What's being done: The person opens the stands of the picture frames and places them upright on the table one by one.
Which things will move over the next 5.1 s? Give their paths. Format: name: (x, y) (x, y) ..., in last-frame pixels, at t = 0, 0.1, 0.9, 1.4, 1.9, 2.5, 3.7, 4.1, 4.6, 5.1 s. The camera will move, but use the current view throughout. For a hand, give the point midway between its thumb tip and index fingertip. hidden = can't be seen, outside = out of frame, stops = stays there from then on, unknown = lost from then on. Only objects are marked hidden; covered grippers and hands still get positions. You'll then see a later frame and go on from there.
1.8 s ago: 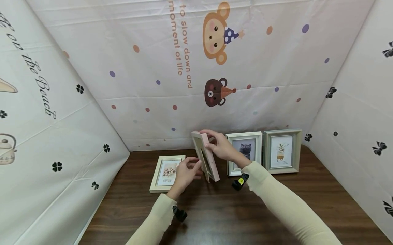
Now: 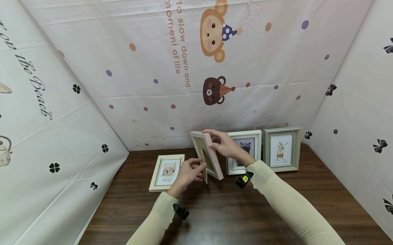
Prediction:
pink picture frame with bird and blossom photo: (207, 154) (208, 154) (208, 156) (208, 155) (206, 155) (203, 157) (198, 154) (197, 156) (197, 157) (201, 156)
left hand: (205, 163) (204, 163) (200, 163) (199, 156) (202, 156) (206, 161) (193, 163) (188, 165) (186, 165) (188, 160)
right hand: (206, 139) (206, 139) (205, 140) (205, 138) (200, 139) (195, 140) (211, 145) (212, 150) (213, 153) (218, 153)

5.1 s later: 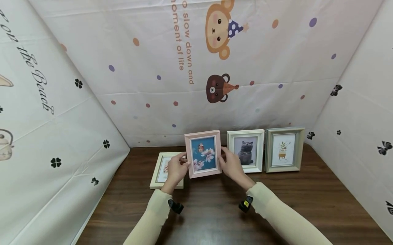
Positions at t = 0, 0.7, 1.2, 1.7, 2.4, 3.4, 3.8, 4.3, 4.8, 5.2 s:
left hand: (190, 158) (193, 159) (194, 159) (195, 156) (195, 156) (186, 158) (177, 158) (161, 160) (157, 162) (154, 164)
right hand: (220, 152) (224, 156) (224, 159) (224, 159) (223, 158) (217, 161) (205, 161) (192, 162) (188, 163) (185, 164)

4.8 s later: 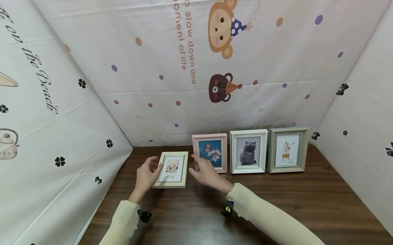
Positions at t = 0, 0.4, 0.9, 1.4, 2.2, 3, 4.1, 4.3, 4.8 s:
cream picture frame with flower bouquet print: (171, 169) (171, 169) (172, 169) (171, 169) (171, 169) (171, 169) (166, 157) stops
left hand: (159, 162) (156, 164) (156, 168) (158, 172) (158, 176) (159, 177) (153, 164) stops
right hand: (191, 163) (188, 164) (184, 168) (183, 170) (183, 176) (183, 177) (181, 156) stops

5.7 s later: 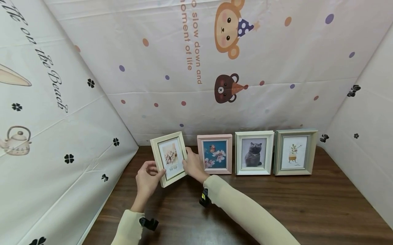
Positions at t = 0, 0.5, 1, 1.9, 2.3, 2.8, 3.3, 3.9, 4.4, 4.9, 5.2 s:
cream picture frame with flower bouquet print: (171, 159) (172, 157) (172, 157) (173, 154) (176, 154) (177, 155) (178, 155) (181, 154) (183, 154) stops
left hand: (161, 168) (163, 167) (164, 166) (166, 163) (170, 163) (171, 163) (173, 163) (177, 162) (177, 161) (184, 162) (186, 163)
right hand: (184, 153) (185, 152) (185, 152) (175, 140) (167, 137) (163, 139) (166, 139) (170, 138) (175, 137) (179, 139) (180, 140)

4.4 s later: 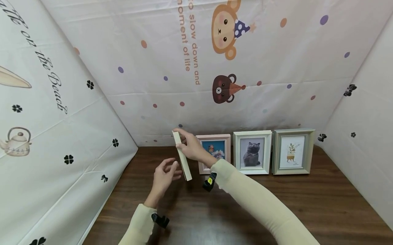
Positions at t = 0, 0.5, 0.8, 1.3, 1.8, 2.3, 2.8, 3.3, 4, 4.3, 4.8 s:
left hand: (176, 161) (183, 162) (184, 163) (184, 164) (179, 164) (173, 165) (172, 165) (171, 162) (181, 158) (181, 161) (179, 165)
right hand: (174, 138) (178, 139) (179, 140) (178, 141) (178, 141) (178, 142) (178, 142) (178, 141) (173, 142) (170, 142) (168, 144)

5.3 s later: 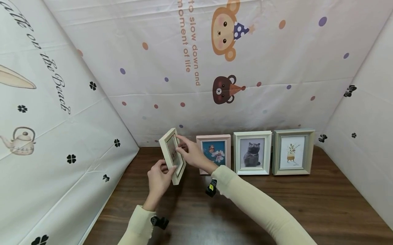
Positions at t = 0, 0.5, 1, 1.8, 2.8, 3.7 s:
left hand: (172, 166) (162, 166) (159, 167) (160, 160) (164, 159) (165, 157)
right hand: (176, 143) (185, 149) (183, 152) (188, 155) (190, 160) (191, 160)

